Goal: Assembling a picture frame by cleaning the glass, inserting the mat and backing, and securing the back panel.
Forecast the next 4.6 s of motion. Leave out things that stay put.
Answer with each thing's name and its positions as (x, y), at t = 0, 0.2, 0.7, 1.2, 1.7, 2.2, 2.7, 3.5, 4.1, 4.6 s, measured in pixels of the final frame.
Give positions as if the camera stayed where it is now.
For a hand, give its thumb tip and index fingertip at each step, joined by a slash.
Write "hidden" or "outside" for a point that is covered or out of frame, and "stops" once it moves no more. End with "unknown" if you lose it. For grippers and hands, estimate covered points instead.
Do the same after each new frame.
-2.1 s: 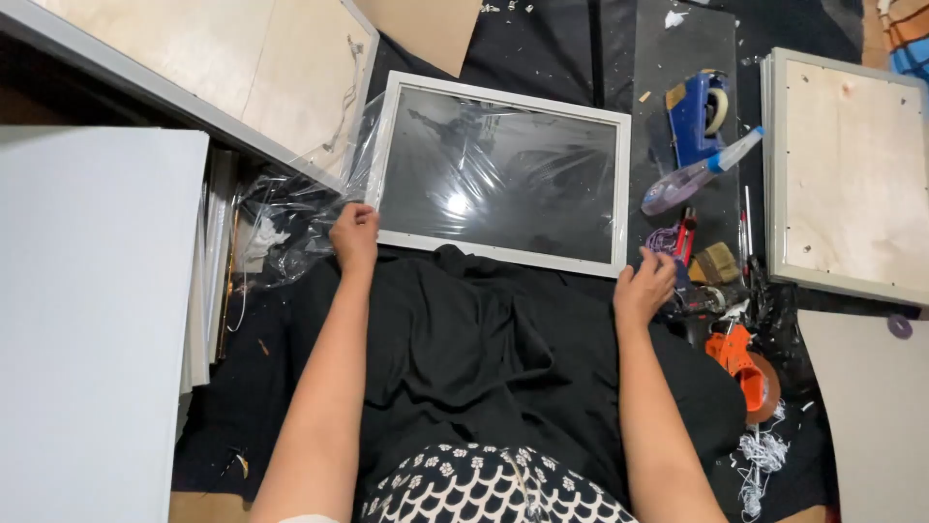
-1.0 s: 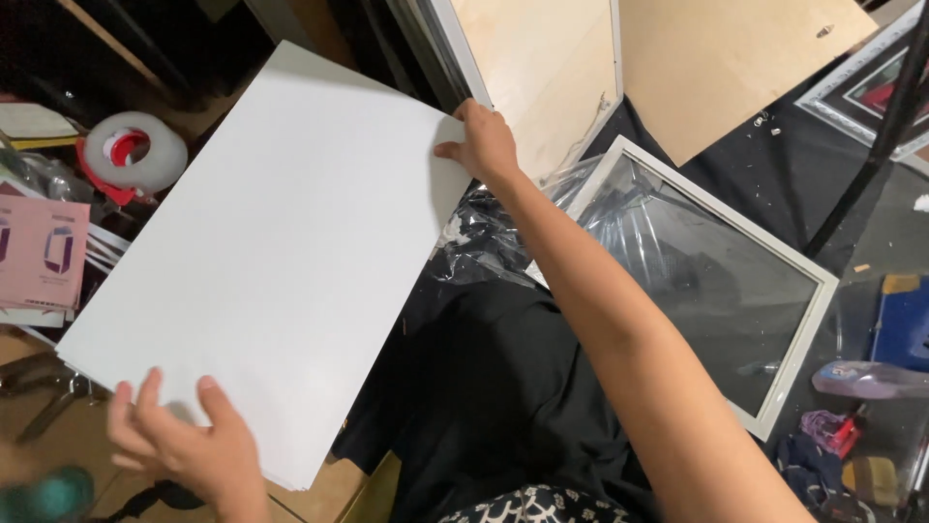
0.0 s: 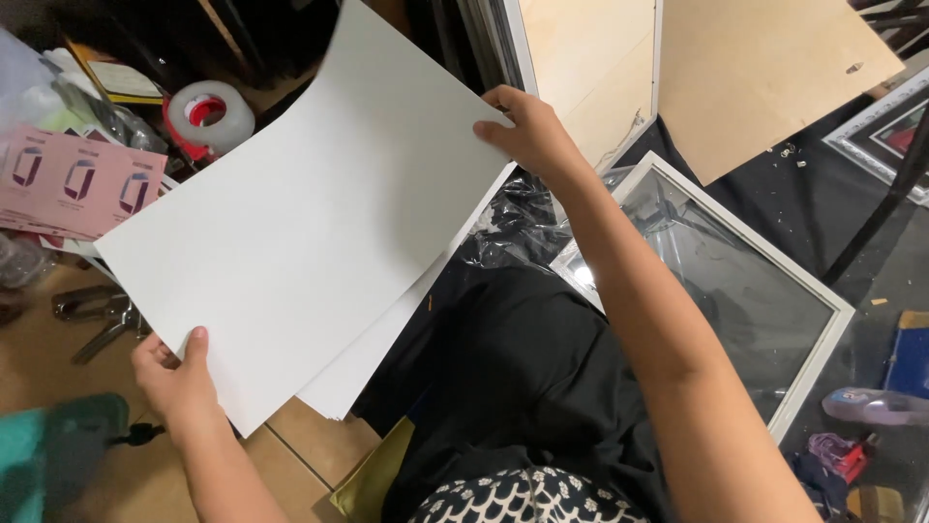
white paper sheet: (305, 225) (329, 186) (489, 330) (477, 300) (531, 291) (701, 265) (675, 255) (666, 269) (668, 325) (681, 310)
left hand: (197, 334)/(168, 334) (131, 351)/(106, 348) (414, 298)/(390, 268) (367, 362)/(336, 342) (436, 272)/(431, 262) (614, 241)/(615, 210) (707, 224)/(713, 217) (658, 220)/(664, 204) (580, 268)/(584, 251) (590, 238)/(592, 230)
right hand: (480, 125)/(478, 117) (526, 127)/(532, 111) (673, 378)/(684, 371) (651, 323)/(654, 312) (696, 313)/(691, 309) (807, 358)/(808, 340) (747, 299)/(734, 293) (784, 324)/(776, 319) (799, 410)/(806, 408) (814, 400)/(822, 390)

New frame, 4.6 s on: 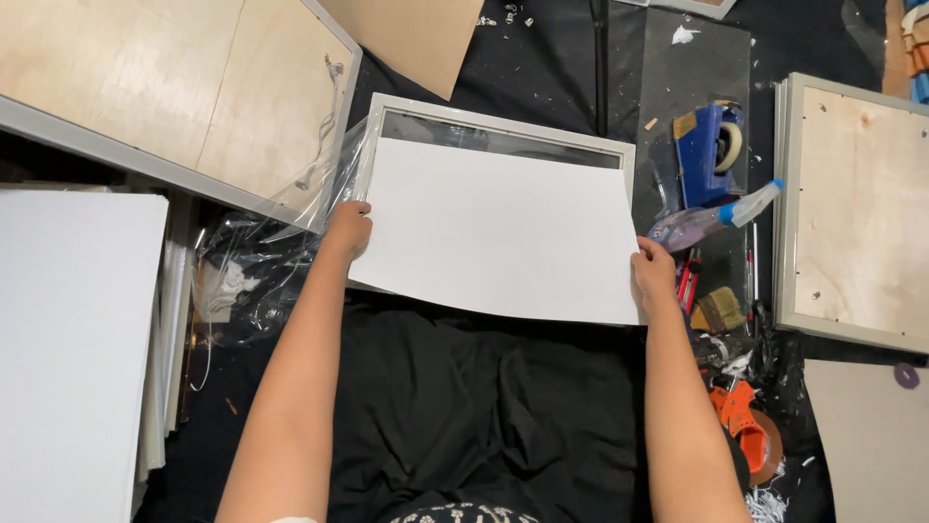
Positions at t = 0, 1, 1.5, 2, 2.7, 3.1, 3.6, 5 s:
white paper sheet: (498, 232) (502, 217) (497, 208) (496, 210) (489, 212) (480, 217) (469, 219) (480, 216)
left hand: (364, 222)/(366, 210) (368, 213)/(368, 191) (368, 282)/(366, 256) (398, 295)/(376, 269) (484, 267)/(477, 237) (597, 239)/(614, 222) (602, 207)/(620, 201) (608, 228)/(608, 200)
right hand: (633, 254)/(637, 238) (634, 249)/(640, 232) (627, 237)/(633, 217) (604, 284)/(619, 264) (610, 274)/(620, 266) (604, 258)/(606, 249) (607, 257)/(615, 245) (619, 256)/(620, 249)

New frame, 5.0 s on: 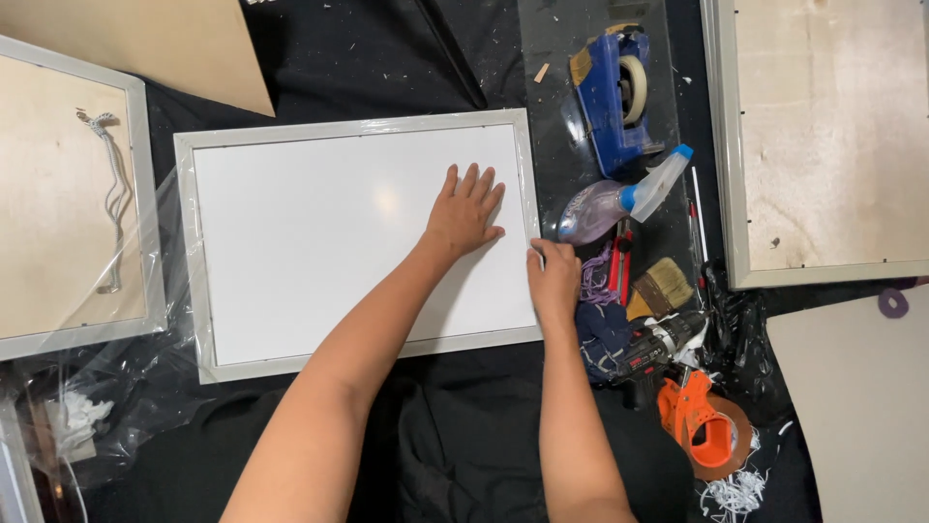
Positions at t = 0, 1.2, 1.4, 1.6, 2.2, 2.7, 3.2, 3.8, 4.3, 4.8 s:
clear plastic film: (123, 349) (123, 349) (123, 349) (123, 349) (123, 349) (123, 349) (123, 349) (142, 341) (139, 314) (273, 294)
left hand: (505, 229)/(501, 190) (296, 367)/(260, 333) (299, 365)/(267, 330) (301, 368)/(269, 335) (475, 338)/(504, 310) (481, 337)/(509, 318) (459, 335)/(487, 310) (73, 372)/outside (28, 326)/(42, 332) (106, 372)/(187, 331)
right hand: (532, 254)/(532, 244) (534, 295)/(539, 282) (537, 302)/(538, 281) (537, 303)/(538, 286) (525, 281)/(529, 278) (529, 301)/(526, 289) (530, 325)/(529, 294) (517, 301)/(517, 292) (462, 329)/(455, 318) (342, 312)/(308, 284)

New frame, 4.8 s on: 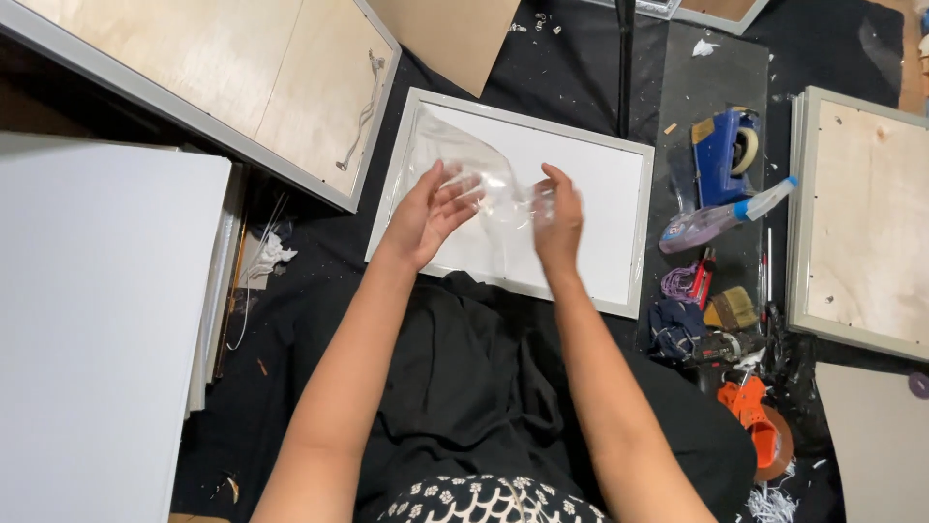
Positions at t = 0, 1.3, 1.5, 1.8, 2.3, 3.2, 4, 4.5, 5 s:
clear plastic film: (479, 189) (505, 185) (513, 195) (512, 194) (514, 199) (517, 189) (512, 182) (508, 185) (502, 193)
left hand: (437, 162)/(462, 170) (423, 264)/(420, 245) (420, 256)/(414, 233) (425, 272)/(421, 251) (423, 276)/(418, 252) (432, 263)/(428, 234) (434, 250)/(429, 230) (375, 235)/(361, 220) (403, 241)/(388, 215)
right hand: (539, 204)/(546, 166) (576, 232)/(588, 222) (578, 266)/(599, 256) (573, 276)/(599, 264) (568, 289)/(596, 283) (579, 212)/(599, 209) (581, 196)/(597, 189) (589, 230)/(605, 215) (573, 273)/(588, 254)

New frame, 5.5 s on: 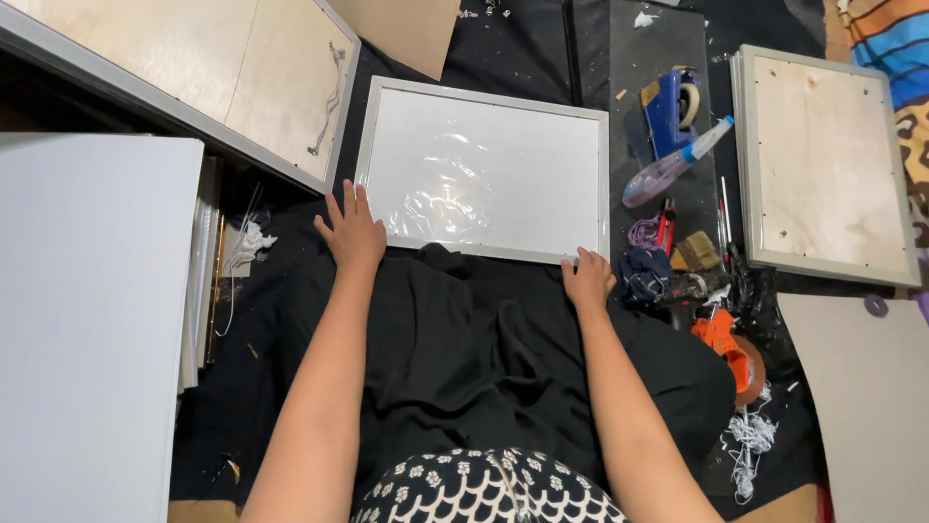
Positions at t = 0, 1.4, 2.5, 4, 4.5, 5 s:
plywood backing board with cord: (404, 28) (404, 28) (404, 28) outside (488, 71) (406, 161)
left hand: (377, 222)/(357, 189) (557, 230)/(547, 197) (432, 208)/(405, 184) (401, 180)/(359, 166) (321, 136)/(334, 147) (251, 183)/(256, 183)
right hand: (564, 258)/(579, 248) (484, 309)/(477, 306) (554, 221)/(578, 212) outside (646, 132)/(666, 120) (537, 173)/(546, 161)

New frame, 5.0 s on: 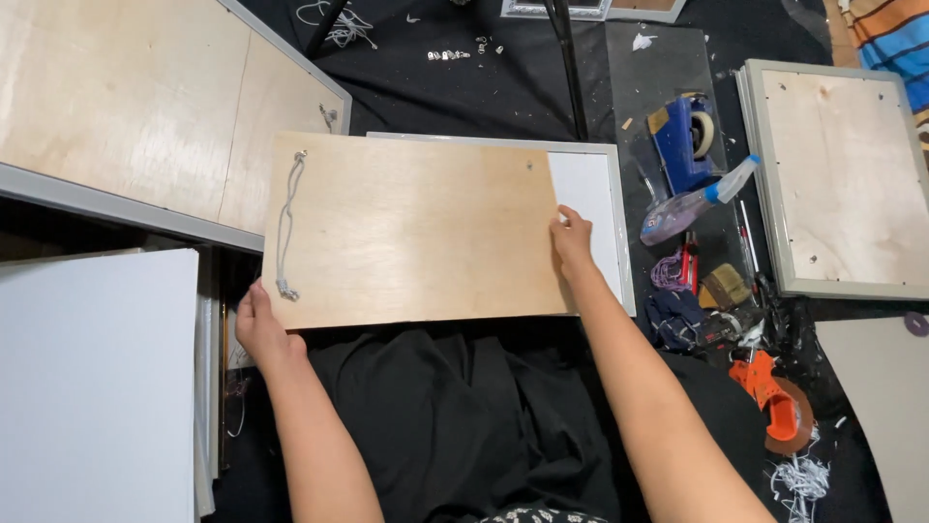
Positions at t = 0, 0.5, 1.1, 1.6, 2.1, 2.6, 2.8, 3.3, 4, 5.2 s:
plywood backing board with cord: (417, 230) (390, 220) (403, 208) (432, 206) (465, 210) (482, 218) (484, 219) (491, 226) (498, 223) (484, 219)
left hand: (255, 283)/(260, 280) (239, 266)/(241, 260) (283, 243)/(262, 234) (320, 242)/(304, 231) (354, 250)/(343, 242) (376, 257)/(366, 249) (376, 260)/(364, 252) (394, 272)/(370, 249) (401, 269)/(380, 249) (423, 290)/(423, 266)
right hand: (552, 220)/(560, 206) (514, 230)/(522, 216) (524, 233)/(532, 219) (553, 236)/(560, 222) (574, 232)/(584, 223) (586, 235)/(599, 224) (590, 236)/(601, 224) (590, 238)/(602, 223) (595, 239)/(608, 224) (511, 334)/(494, 303)

